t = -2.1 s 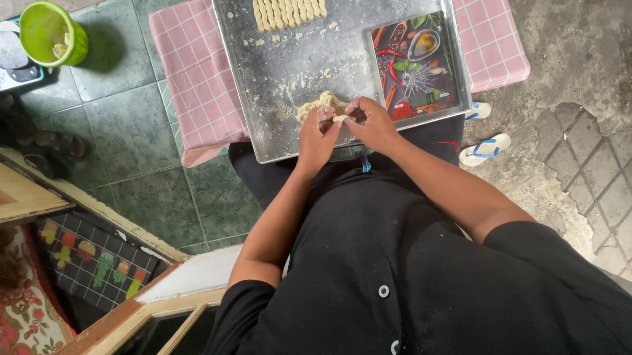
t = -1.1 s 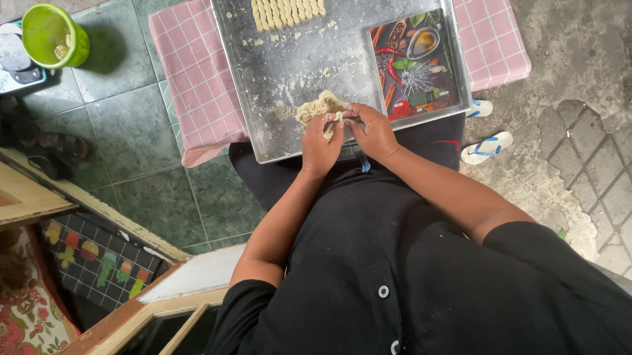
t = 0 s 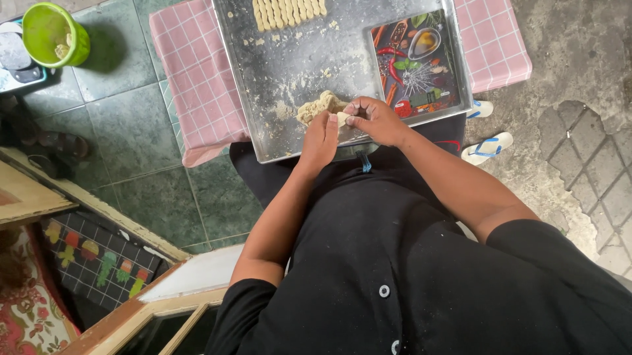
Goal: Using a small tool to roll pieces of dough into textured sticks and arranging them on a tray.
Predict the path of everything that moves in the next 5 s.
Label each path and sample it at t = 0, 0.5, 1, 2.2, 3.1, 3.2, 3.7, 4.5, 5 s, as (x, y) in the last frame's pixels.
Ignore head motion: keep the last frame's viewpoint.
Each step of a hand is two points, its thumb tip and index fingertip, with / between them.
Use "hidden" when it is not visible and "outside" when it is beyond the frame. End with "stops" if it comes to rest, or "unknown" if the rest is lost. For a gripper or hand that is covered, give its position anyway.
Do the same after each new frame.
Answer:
left hand: (333, 115)/(328, 113) (330, 111)/(340, 126) (335, 111)/(339, 122) (334, 114)/(337, 127) (336, 116)/(338, 118) (335, 117)/(337, 117) (340, 122)/(336, 117) stops
right hand: (348, 120)/(346, 111) (347, 122)/(348, 114) (346, 120)/(343, 112) (343, 123)/(343, 109) (353, 106)/(347, 94) (349, 112)/(347, 109) (347, 114)/(346, 112) stops

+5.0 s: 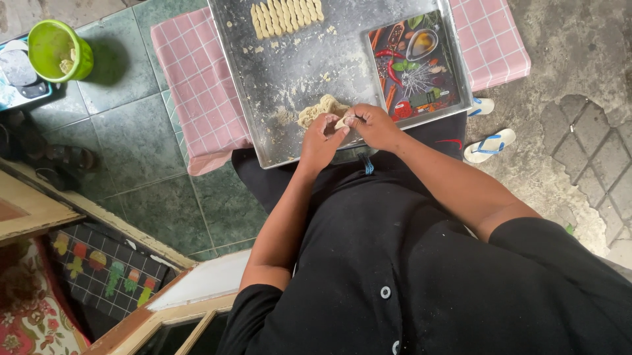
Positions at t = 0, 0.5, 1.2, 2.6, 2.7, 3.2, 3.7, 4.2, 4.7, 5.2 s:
right hand: (346, 119)/(346, 120) (347, 111)/(345, 117) (345, 120)/(346, 118) (353, 112)/(351, 86) (350, 117)/(350, 91) (351, 119)/(349, 101) (352, 119)/(347, 103) (352, 114)/(348, 99) (353, 115)/(349, 93) (347, 120)/(346, 105)

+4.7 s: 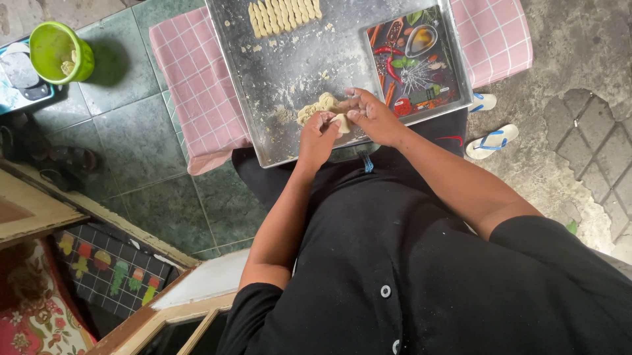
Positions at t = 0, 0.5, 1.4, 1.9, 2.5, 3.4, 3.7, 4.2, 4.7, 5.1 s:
left hand: (337, 120)/(337, 116) (335, 122)/(333, 117) (337, 125)/(333, 105) (342, 128)/(332, 104) (333, 120)/(334, 110) (335, 122)/(332, 114) (328, 117)/(330, 109) (339, 124)/(336, 112) (332, 119)/(334, 107) (343, 124)/(332, 102)
right hand: (352, 113)/(349, 91) (346, 118)/(345, 103) (351, 117)/(347, 108) (346, 121)/(346, 114) (348, 116)/(345, 110) (345, 119)/(345, 111) (346, 122)/(344, 115) (345, 124)/(345, 112) (344, 123)/(346, 110) (344, 121)/(345, 115)

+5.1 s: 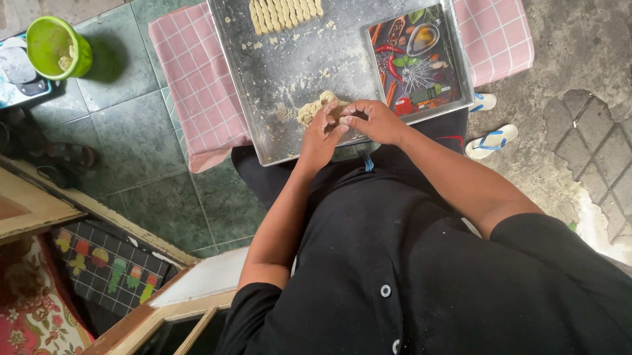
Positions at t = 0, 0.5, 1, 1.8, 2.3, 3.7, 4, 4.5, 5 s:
left hand: (344, 123)/(333, 100) (342, 123)/(337, 108) (340, 121)/(336, 112) stops

